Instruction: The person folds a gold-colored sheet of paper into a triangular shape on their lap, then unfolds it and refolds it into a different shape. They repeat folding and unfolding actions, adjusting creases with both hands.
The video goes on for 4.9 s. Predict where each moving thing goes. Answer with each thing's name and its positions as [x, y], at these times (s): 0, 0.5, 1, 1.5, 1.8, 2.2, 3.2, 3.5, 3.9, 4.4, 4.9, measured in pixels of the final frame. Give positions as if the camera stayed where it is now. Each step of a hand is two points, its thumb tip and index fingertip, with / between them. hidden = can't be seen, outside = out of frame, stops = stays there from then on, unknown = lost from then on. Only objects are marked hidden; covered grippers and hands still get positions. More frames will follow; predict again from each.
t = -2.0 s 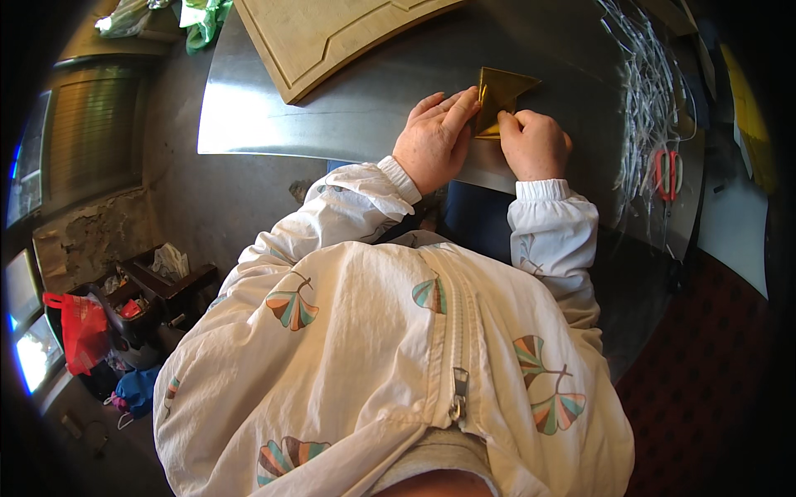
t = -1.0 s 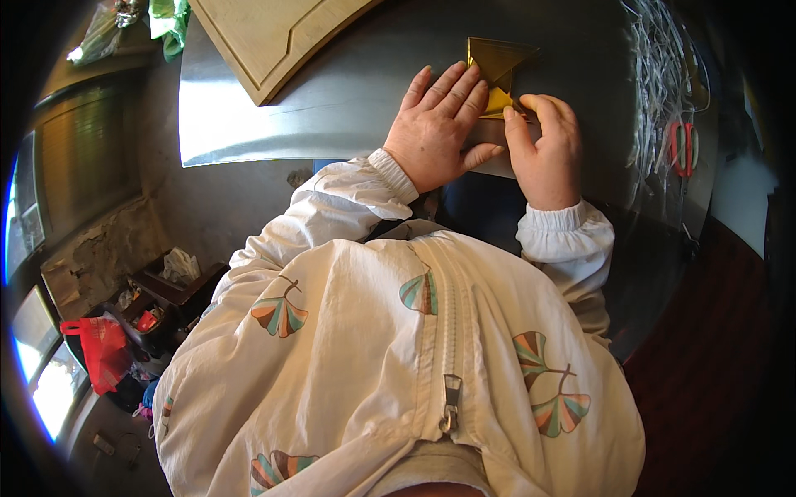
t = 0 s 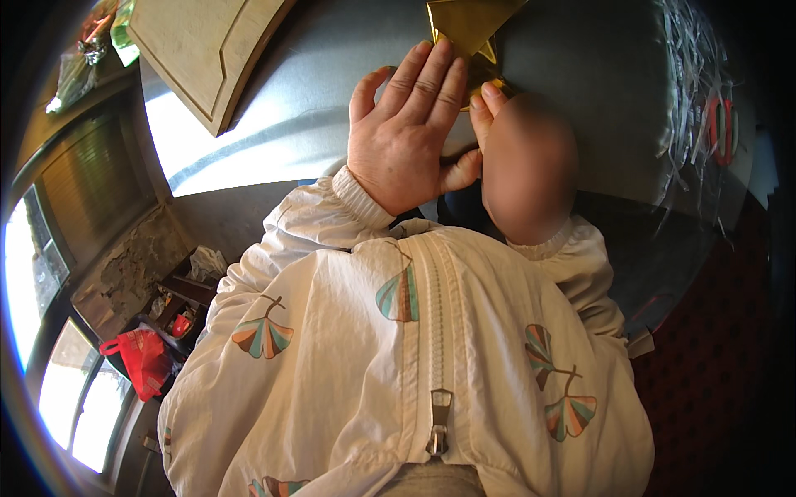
left hand: [486, 146]/[459, 64] [481, 144]/[463, 61] [481, 146]/[461, 61] [480, 145]/[463, 59] [486, 144]/[464, 59] [482, 139]/[464, 58] [439, 98]/[467, 60] [442, 96]/[465, 61] [445, 95]/[467, 60] [448, 92]/[465, 59] [443, 94]/[448, 22]
right hand: [491, 139]/[477, 97] [530, 69]/[497, 44] [531, 68]/[496, 46] [533, 67]/[499, 43] [578, 109]/[555, 65] [521, 100]/[522, 68] [515, 101]/[478, 71] [483, 134]/[458, 112] [476, 136]/[456, 107] [496, 75]/[474, 18] [494, 85]/[474, 50]

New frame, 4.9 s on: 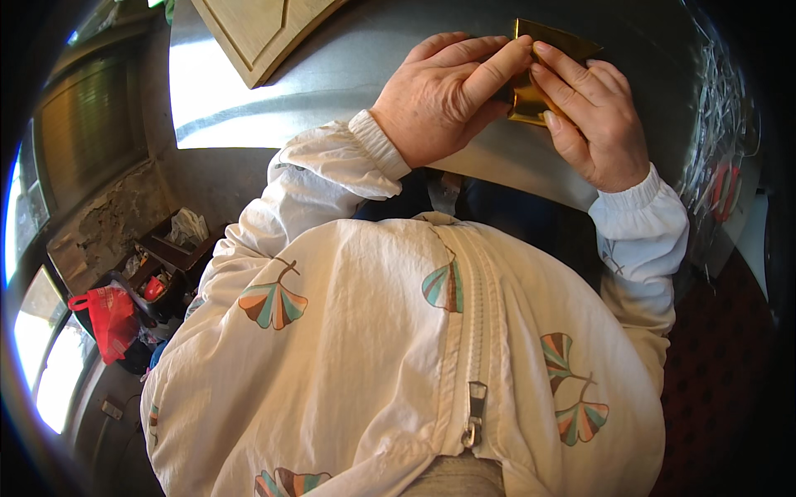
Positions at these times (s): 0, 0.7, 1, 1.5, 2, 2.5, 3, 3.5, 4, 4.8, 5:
left hand: [498, 104]/[535, 44] [500, 123]/[503, 106] [499, 120]/[498, 102] [504, 120]/[502, 103] [514, 114]/[504, 100] [507, 100]/[493, 102] [510, 98]/[494, 107] [497, 105]/[475, 99] [524, 151]/[533, 69] [516, 119]/[532, 72] [512, 119]/[534, 73]
right hand: [551, 109]/[542, 73] [537, 110]/[536, 70] [537, 109]/[535, 70] [536, 109]/[536, 70] [538, 110]/[535, 65] [531, 101]/[528, 62] [527, 93]/[527, 62] [530, 99]/[529, 67] [543, 106]/[539, 76] [523, 186]/[533, 143] [521, 186]/[533, 142]

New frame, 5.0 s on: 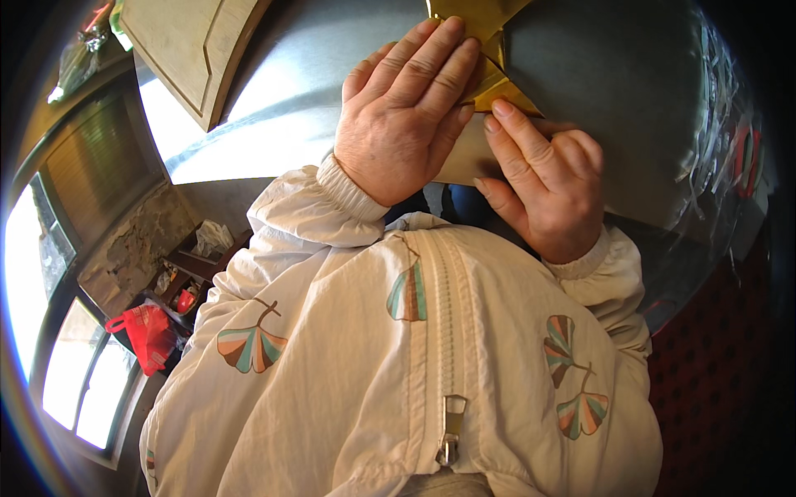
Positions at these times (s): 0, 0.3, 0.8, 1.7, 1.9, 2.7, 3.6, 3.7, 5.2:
folded gold foil paper piece: [486, 50] [485, 49] [484, 48] [475, 40] [478, 37] [485, 35] [484, 32] [479, 34] [455, 228]
left hand: [462, 104]/[474, 44] [460, 100]/[472, 42] [463, 107]/[471, 45] [458, 103]/[463, 40] [461, 108]/[466, 40] [471, 101]/[473, 44] [442, 72]/outside [443, 69]/outside [393, 207]/[408, 186]
right hand: [488, 179]/[490, 127] [487, 178]/[490, 122] [487, 175]/[492, 117] [486, 156]/[500, 102] [486, 154]/[500, 101] [499, 148]/[516, 102] [459, 134]/[468, 72] [459, 133]/[468, 72] [490, 249]/[509, 247]

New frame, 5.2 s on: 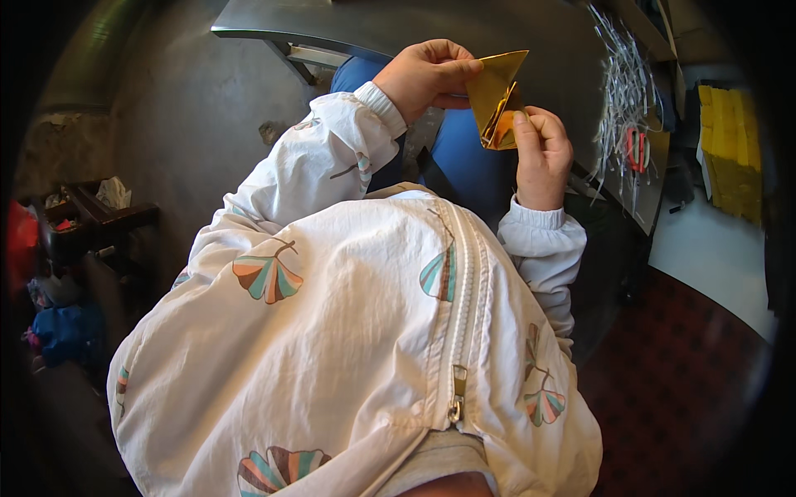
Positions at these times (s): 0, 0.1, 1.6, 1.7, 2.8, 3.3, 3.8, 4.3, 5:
folded gold foil paper piece: [495, 97] [491, 101] [490, 89] [491, 89] [501, 77] [493, 84] [494, 87] [482, 80] [496, 44]
left hand: [479, 61]/[476, 68] [473, 63]/[470, 71] [490, 90]/[484, 91] [490, 87]/[484, 90] [497, 90]/[498, 91] [496, 108]/[495, 99] [502, 127]/[501, 118] [488, 119]/[490, 111] [489, 76]/[485, 68]
right hand: [513, 114]/[518, 124] [510, 121]/[514, 131] [499, 106]/[503, 113] [504, 103]/[507, 108] [495, 114]/[481, 115] [526, 117]/[512, 116] [529, 113]/[516, 119] [566, 126]/[510, 125] [504, 66]/[493, 73]

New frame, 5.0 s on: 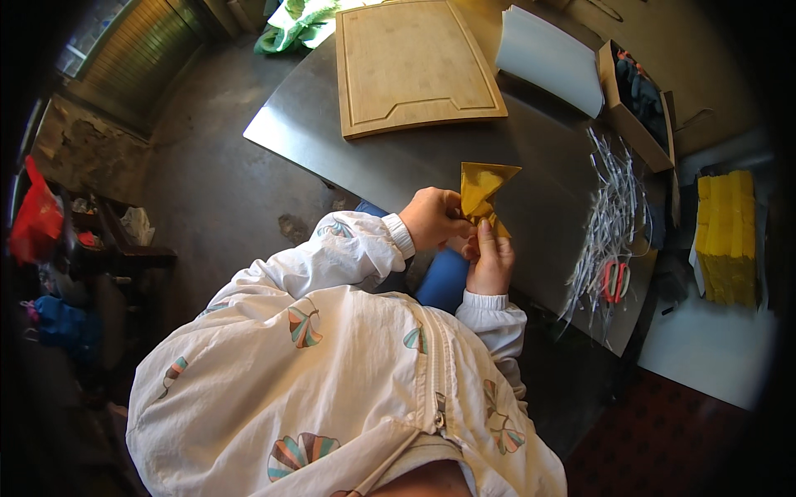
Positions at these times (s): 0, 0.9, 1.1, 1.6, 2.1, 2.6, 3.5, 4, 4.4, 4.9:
folded gold foil paper piece: [484, 196] [482, 146] [442, 111] [430, 74] hidden hidden hidden hidden hidden hidden
wooden cutting board: [413, 65] [418, 37] [455, 13] [453, 23] [409, 69] [408, 80] stops
gold foil sheet with white back: [550, 60] [550, 60] [550, 60] [550, 60] [550, 60] [550, 60] [549, 57] [494, 210] [475, 222] [474, 209]
left hand: [472, 230]/[472, 219] [416, 77]/[434, 65] [415, 20]/[425, 16] [409, 31]/[432, 25] [416, 131]/[430, 109] [418, 176]/[432, 163] [423, 175]/[432, 162] [432, 223]/[456, 214] [420, 223]/[425, 218] [422, 179]/[411, 182]
right hand: [487, 220]/[477, 225] [499, 162]/[494, 172] [459, 119]/[456, 126] [444, 73]/[438, 75] [540, 113]/[543, 103] [544, 80]/[543, 77] [541, 86]/[545, 88] [484, 259]/[484, 249] [541, 276]/[538, 274] [538, 224]/[537, 234]

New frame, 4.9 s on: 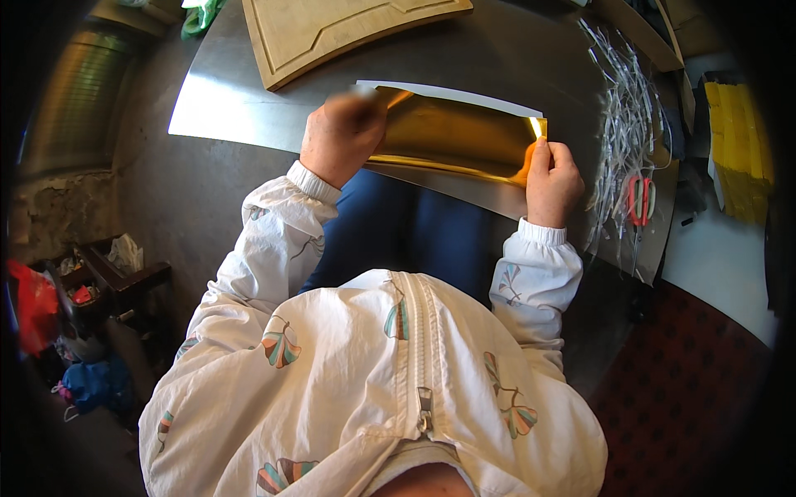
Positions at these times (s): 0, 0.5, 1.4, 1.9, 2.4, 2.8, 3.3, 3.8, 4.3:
gold foil sheet with white back: [454, 133] [449, 126] [444, 130] [432, 133] [428, 131] [428, 129] stops
left hand: [378, 110]/[366, 118] [370, 106]/[363, 109] stops
right hand: [540, 138]/[542, 151] [542, 132]/[545, 150] [541, 142]/[547, 161] [547, 147]/[551, 163] stops

